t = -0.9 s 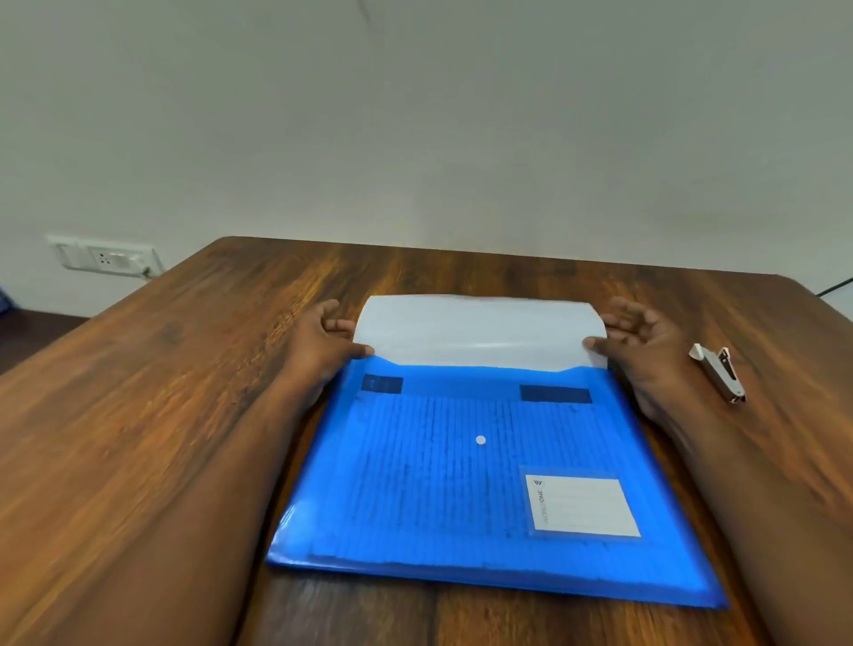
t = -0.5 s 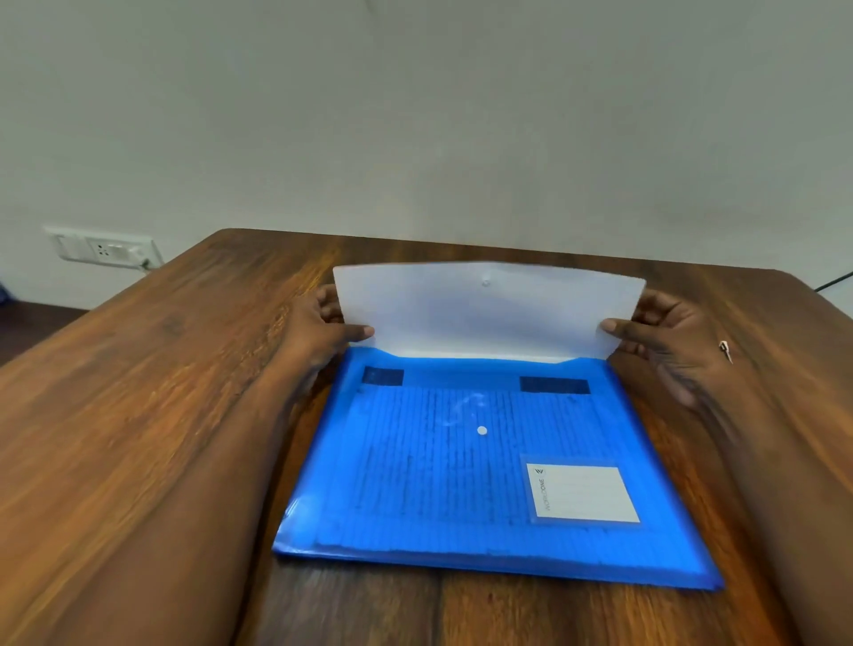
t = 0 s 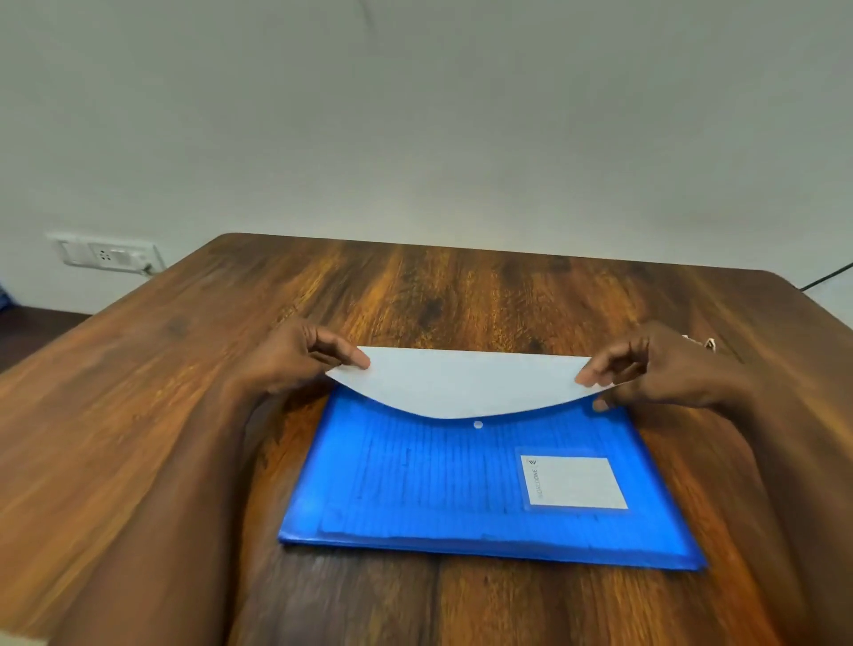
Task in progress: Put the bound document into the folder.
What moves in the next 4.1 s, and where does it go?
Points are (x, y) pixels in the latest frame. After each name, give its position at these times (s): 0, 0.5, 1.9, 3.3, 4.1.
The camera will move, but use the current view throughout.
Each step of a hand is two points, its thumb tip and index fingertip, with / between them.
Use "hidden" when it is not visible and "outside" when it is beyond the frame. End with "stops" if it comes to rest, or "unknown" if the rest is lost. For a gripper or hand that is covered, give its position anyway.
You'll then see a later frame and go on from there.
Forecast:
left hand: (337, 373)/(361, 362) (325, 374)/(370, 373) (456, 406)/(465, 407) (463, 445)/(475, 421) (369, 422)/(323, 422)
right hand: (597, 407)/(580, 380) (523, 434)/(516, 399) (489, 412)/(477, 407) (493, 466)/(489, 445) (575, 440)/(630, 442)

